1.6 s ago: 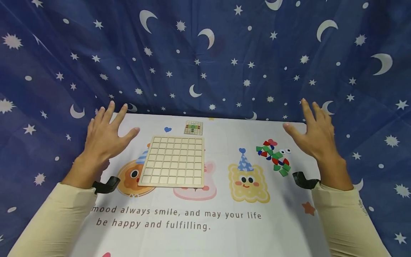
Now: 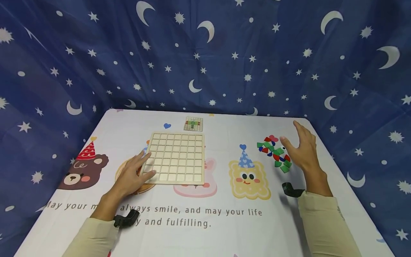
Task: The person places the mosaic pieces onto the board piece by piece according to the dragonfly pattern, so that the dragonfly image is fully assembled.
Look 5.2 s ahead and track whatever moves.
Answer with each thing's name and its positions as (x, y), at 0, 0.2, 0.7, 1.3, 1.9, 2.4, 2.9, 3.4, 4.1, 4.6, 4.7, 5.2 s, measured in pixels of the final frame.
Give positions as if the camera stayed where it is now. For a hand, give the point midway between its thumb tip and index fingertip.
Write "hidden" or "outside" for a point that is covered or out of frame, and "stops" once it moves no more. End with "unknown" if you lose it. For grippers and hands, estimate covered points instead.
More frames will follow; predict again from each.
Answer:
white eye mosaic tile: (290, 147) (290, 147) (290, 147) (290, 147) (290, 146) (290, 146) (293, 144) (285, 132) (257, 122) (230, 122) (225, 122) (201, 125)
left hand: (152, 162) (153, 165) (154, 169) stops
right hand: (288, 129) (287, 129) (294, 126) (294, 135) (290, 143) (290, 146) (292, 144) (284, 131) (256, 125) (229, 124) (223, 124) (200, 126)

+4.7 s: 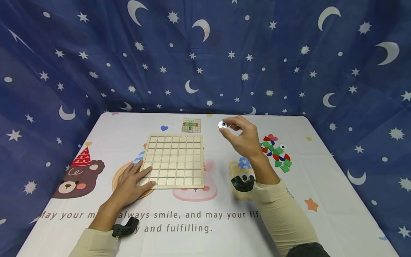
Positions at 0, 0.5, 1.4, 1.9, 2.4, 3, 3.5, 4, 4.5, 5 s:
white eye mosaic tile: (223, 125) (199, 128) (171, 136) (167, 142) stops
right hand: (221, 126) (198, 129) (169, 136) (165, 142) (166, 143) (168, 138) (173, 130) (190, 137) (227, 136) (260, 130)

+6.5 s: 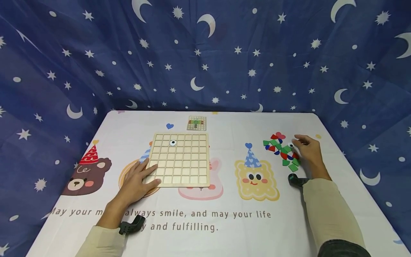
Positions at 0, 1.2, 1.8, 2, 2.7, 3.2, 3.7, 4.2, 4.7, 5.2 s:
white eye mosaic tile: (291, 146) (295, 144) (295, 144) (295, 141) (287, 124) (266, 123) (233, 125) (203, 127) (191, 130) (184, 134)
right hand: (293, 137) (293, 142) (294, 143) (294, 140) (285, 123) (265, 123) (232, 126) (202, 126) (190, 130) (183, 133)

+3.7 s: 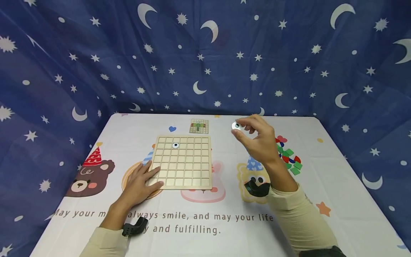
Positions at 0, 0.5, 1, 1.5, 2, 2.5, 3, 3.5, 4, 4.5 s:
white eye mosaic tile: (236, 126) (207, 128) (194, 132) (187, 136) (183, 141) (183, 145) stops
right hand: (234, 128) (205, 129) (193, 132) (185, 136) (181, 141) (180, 144) (180, 144) (184, 136) (198, 132) (222, 135)

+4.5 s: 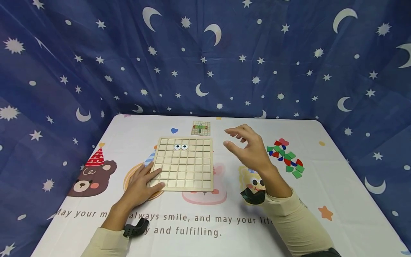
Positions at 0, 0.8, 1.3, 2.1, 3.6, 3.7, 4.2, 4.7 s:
green quarter-circle mosaic tile: (270, 148) (270, 148) (270, 148) (270, 149) (259, 150) (260, 149) (259, 137) (251, 132)
right hand: (225, 137) (267, 128) (269, 136) (266, 147) (260, 149) (262, 149) (261, 138) (253, 133)

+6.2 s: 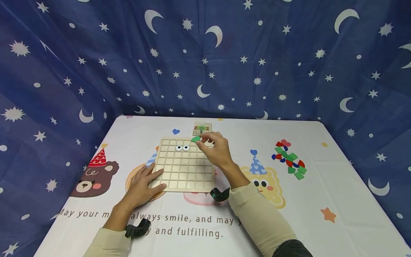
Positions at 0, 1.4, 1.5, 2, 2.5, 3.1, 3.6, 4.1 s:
green quarter-circle mosaic tile: (196, 139) (179, 150) (178, 151) (178, 154) stops
right hand: (198, 139) (180, 149) (180, 150) (179, 153) (180, 152) (188, 139) (203, 139) (228, 138)

